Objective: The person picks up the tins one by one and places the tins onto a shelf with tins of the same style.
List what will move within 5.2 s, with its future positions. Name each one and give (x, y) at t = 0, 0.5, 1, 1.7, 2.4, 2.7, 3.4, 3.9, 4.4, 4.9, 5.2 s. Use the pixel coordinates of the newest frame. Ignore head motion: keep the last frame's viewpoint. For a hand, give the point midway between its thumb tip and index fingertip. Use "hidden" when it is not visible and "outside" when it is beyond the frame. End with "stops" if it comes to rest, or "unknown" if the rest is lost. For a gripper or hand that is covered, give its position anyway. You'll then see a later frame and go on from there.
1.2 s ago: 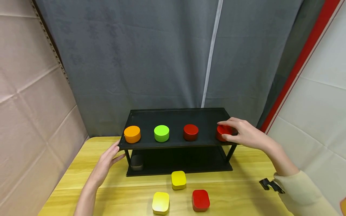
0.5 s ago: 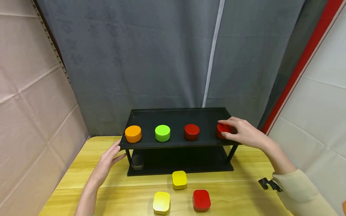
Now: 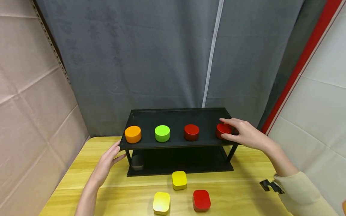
right hand: (222, 128) (223, 129) (221, 134) (213, 143) (195, 155) (187, 162) (174, 173) (173, 179) (174, 181) stops

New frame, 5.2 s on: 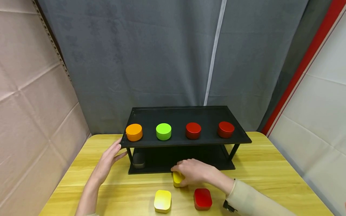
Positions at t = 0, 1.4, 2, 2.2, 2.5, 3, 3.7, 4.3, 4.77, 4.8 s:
yellow square tin: (180, 178) (168, 162) (164, 159) stops
right hand: (174, 182) (164, 164) (160, 161) (160, 160) (160, 160) (159, 161) (160, 159) (167, 157) (175, 160) (175, 161)

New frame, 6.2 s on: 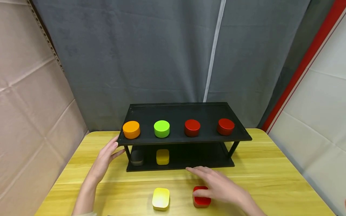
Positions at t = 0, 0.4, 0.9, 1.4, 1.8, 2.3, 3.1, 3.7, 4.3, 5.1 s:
red square tin: (202, 197) (202, 197) (202, 197) (201, 197) (201, 194) (200, 184) (197, 166) (194, 158) (192, 155) (192, 155)
right hand: (188, 183) (191, 193) (195, 202) (196, 201) (196, 197) (195, 186) (192, 168) (190, 159) (188, 156) (188, 157)

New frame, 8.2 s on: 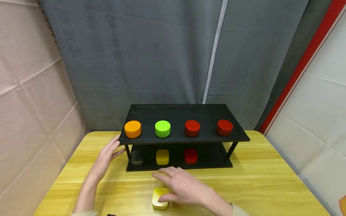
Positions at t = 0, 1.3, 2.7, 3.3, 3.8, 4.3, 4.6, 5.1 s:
yellow square tin: (161, 199) (160, 199) (172, 193) (191, 182) (201, 176) (208, 169) (213, 165) (217, 159)
right hand: (153, 190) (150, 207) (164, 198) (185, 184) (196, 179) (205, 171) (209, 167) (214, 160)

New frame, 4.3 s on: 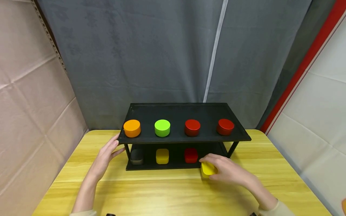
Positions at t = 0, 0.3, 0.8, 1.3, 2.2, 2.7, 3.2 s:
yellow square tin: (209, 169) (213, 165) (217, 158) (218, 156) stops
right hand: (205, 171) (209, 167) (214, 160) (214, 158) stops

